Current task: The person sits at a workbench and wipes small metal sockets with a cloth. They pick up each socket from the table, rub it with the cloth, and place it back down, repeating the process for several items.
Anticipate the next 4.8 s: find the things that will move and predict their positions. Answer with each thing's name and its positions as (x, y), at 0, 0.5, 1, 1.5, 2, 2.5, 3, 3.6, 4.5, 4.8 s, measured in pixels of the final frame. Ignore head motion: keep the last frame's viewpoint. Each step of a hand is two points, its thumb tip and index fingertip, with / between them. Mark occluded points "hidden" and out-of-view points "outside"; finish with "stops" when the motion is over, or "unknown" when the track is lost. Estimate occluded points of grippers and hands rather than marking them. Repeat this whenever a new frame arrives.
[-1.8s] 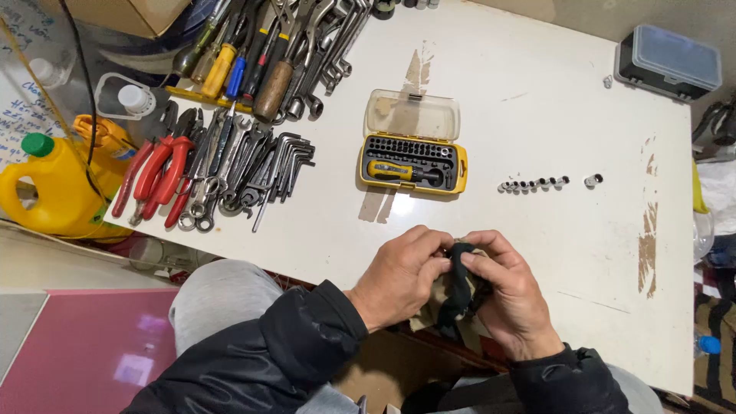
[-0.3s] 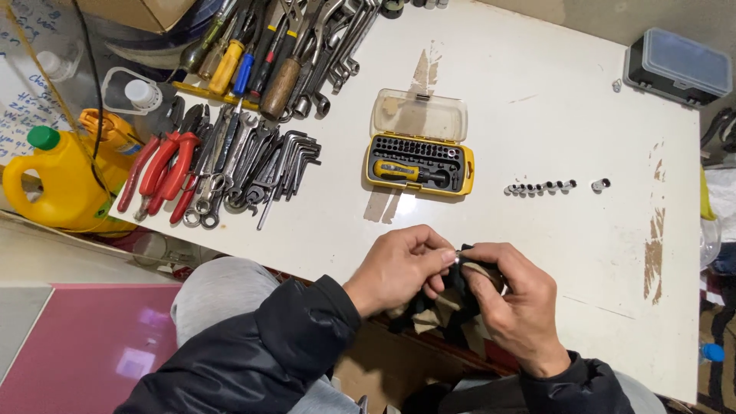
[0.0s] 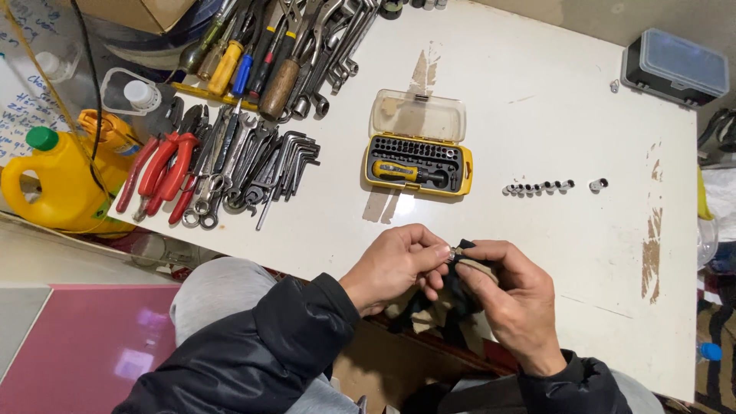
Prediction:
tan and black striped cloth: (453, 301) (450, 302) (452, 306) (457, 307) (458, 282) (453, 283) (460, 279) (459, 283) (458, 286) (454, 288)
left hand: (449, 252)/(447, 256) (449, 257)/(448, 256) (451, 258)/(445, 269) (457, 271)/(448, 272) (444, 230)/(457, 245) (449, 233)/(434, 250) (446, 233)/(452, 253) (458, 249)/(461, 267) (452, 240)/(460, 263) (452, 238)/(457, 260)
right hand: (464, 270)/(465, 255) (467, 266)/(463, 237) (464, 270)/(461, 269) (469, 265)/(463, 266) (485, 251)/(499, 222) (465, 265)/(459, 239) (476, 252)/(475, 228) (455, 268)/(454, 237) (453, 263)/(448, 241) (449, 263)/(444, 235)

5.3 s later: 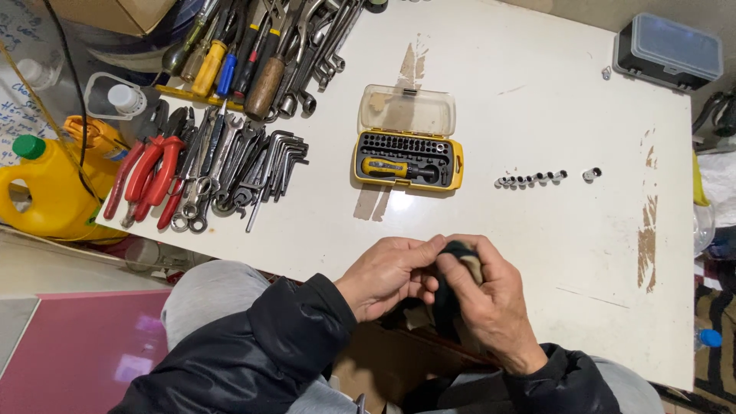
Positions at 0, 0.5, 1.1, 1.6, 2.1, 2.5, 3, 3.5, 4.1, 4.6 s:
tan and black striped cloth: (451, 287) (452, 281) (446, 264) (456, 260) (443, 258) (440, 265) (440, 270) (442, 271) (441, 273) (445, 277)
small chrome socket: hidden (452, 240) (438, 234) (420, 216) hidden hidden hidden hidden hidden hidden
left hand: (445, 239)/(448, 265) (446, 237)/(450, 257) (437, 222)/(440, 240) (416, 204)/(431, 219) (439, 230)/(436, 246) (442, 245)/(432, 253) (442, 244)/(435, 257) (441, 245)/(434, 256) (444, 239)/(432, 256) (444, 250)/(437, 261)
right hand: (445, 259)/(441, 249) (469, 238)/(454, 228) (449, 265)/(474, 251) (478, 253)/(478, 244) (443, 269)/(444, 246) (450, 257)/(451, 267) (449, 253)/(444, 255) (446, 253)/(440, 253) (447, 264)/(450, 236) (454, 256)/(447, 252)

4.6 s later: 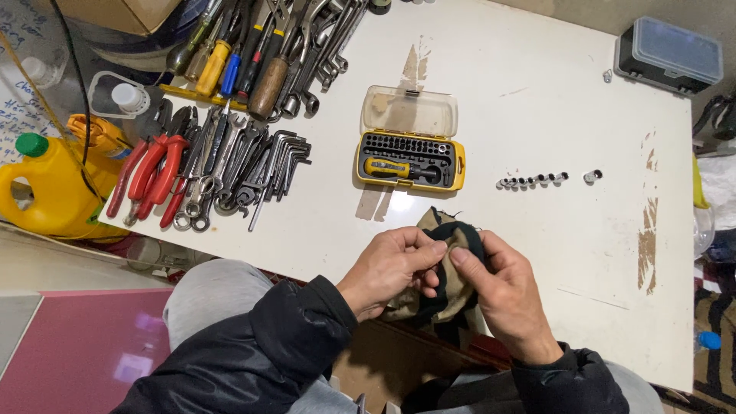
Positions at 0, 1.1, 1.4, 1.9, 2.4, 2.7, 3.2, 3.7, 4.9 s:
tan and black striped cloth: (446, 274) (453, 289) (452, 289) (449, 290) (454, 291) (448, 303) (446, 292) (444, 271) (447, 296)
small chrome socket: hidden (436, 238) (441, 244) (446, 253) (443, 254) (442, 255) (439, 257) hidden (448, 243)
left hand: (445, 247)/(438, 258) (431, 226)/(433, 232) (437, 233)/(438, 242) (443, 248)/(439, 254) (442, 258)/(436, 262) (443, 261)/(435, 263) (440, 246)/(450, 246) (410, 202)/(413, 197) (455, 227)/(451, 240)
right hand: (455, 253)/(448, 250) (460, 258)/(458, 245) (464, 262)/(456, 247) (458, 264)/(445, 246) (455, 272)/(449, 270) (453, 266)/(448, 269) (463, 251)/(457, 229) (466, 272)/(466, 263) (466, 258)/(471, 236)

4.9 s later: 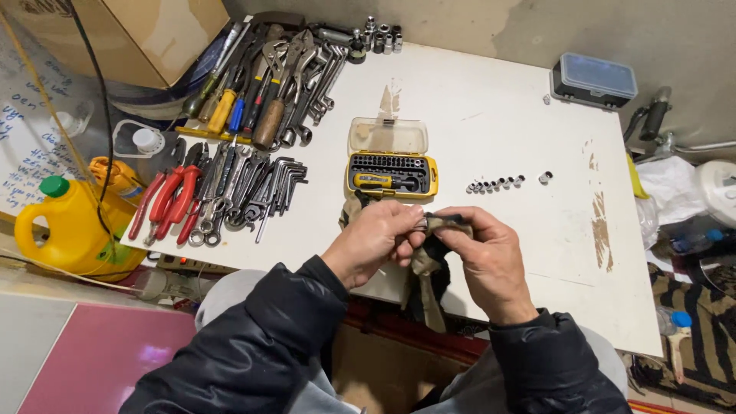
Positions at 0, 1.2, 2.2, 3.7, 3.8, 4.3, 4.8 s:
small chrome socket: (423, 222) (428, 241) hidden (432, 226) (433, 228) (437, 242) hidden
left hand: (426, 207)/(426, 221) (429, 227)/(425, 237) (433, 229)/(437, 238) (429, 225)/(429, 220) (429, 228)/(431, 223) (434, 236)/(435, 244) (431, 249)/(430, 257)
right hand: (437, 229)/(440, 212) (441, 250)/(431, 232) (446, 231)/(452, 210) (461, 233)/(470, 210) (448, 238)/(450, 215) (445, 252)/(440, 237) (450, 262)/(435, 244)

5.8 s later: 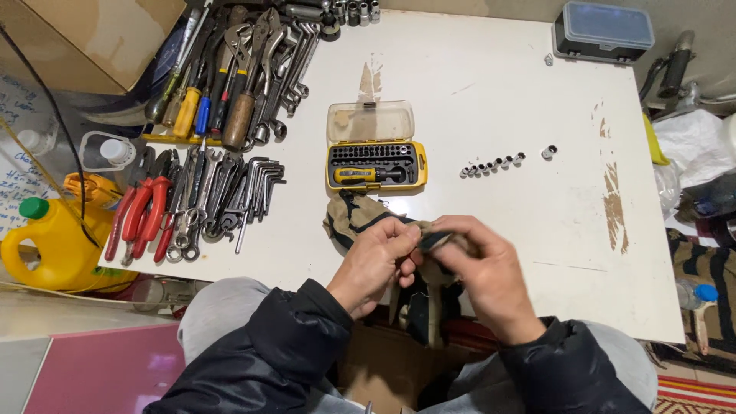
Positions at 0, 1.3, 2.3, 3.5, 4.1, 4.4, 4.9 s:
tan and black striped cloth: (421, 262) (424, 262) (427, 267) (412, 270) (428, 254) (429, 252) (426, 244)
small chrome socket: hidden (432, 244) (433, 241) (420, 203) (541, 163) (552, 161) (544, 155)
left hand: (418, 228)/(417, 240) (428, 234)/(427, 240) (428, 228)/(427, 237) (426, 211)/(425, 197) (547, 167)/(549, 158) (545, 166)/(555, 147) (535, 159)/(548, 140)
right hand: (430, 249)/(430, 229) (438, 233)/(433, 227) (449, 232)/(448, 222) (437, 268)/(422, 252) (413, 281)/(409, 272) (402, 297)/(396, 280) (382, 318)/(377, 297)

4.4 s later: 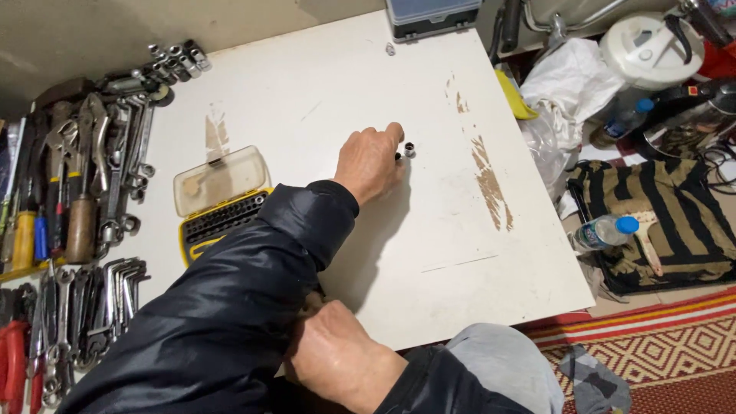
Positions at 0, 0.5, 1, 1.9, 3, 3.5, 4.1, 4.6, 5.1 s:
tan and black striped cloth: (311, 301) (308, 293) (290, 299) (278, 298) (244, 344) (240, 351) (247, 340) (252, 322) (251, 330)
small chrome socket: (398, 158) (388, 153) (379, 149) stops
small chrome socket: hidden hidden hidden (354, 152) hidden (218, 325) (236, 330) hidden hidden
left hand: (392, 166)/(394, 143) (387, 158)/(389, 136) (374, 151)/(368, 133) (357, 150)/(356, 147) (233, 303)/(235, 297) (236, 309)/(229, 314) (253, 318)/(247, 326) (240, 336)/(233, 344) (260, 319)/(258, 327)
right hand: (290, 367)/(282, 349) (273, 401)/(263, 379) (288, 357)/(292, 370) (301, 347)/(296, 355) (249, 311)/(244, 295) (253, 318)/(238, 308) (268, 315)/(267, 310) (285, 308)/(285, 299) (273, 319)/(275, 311)

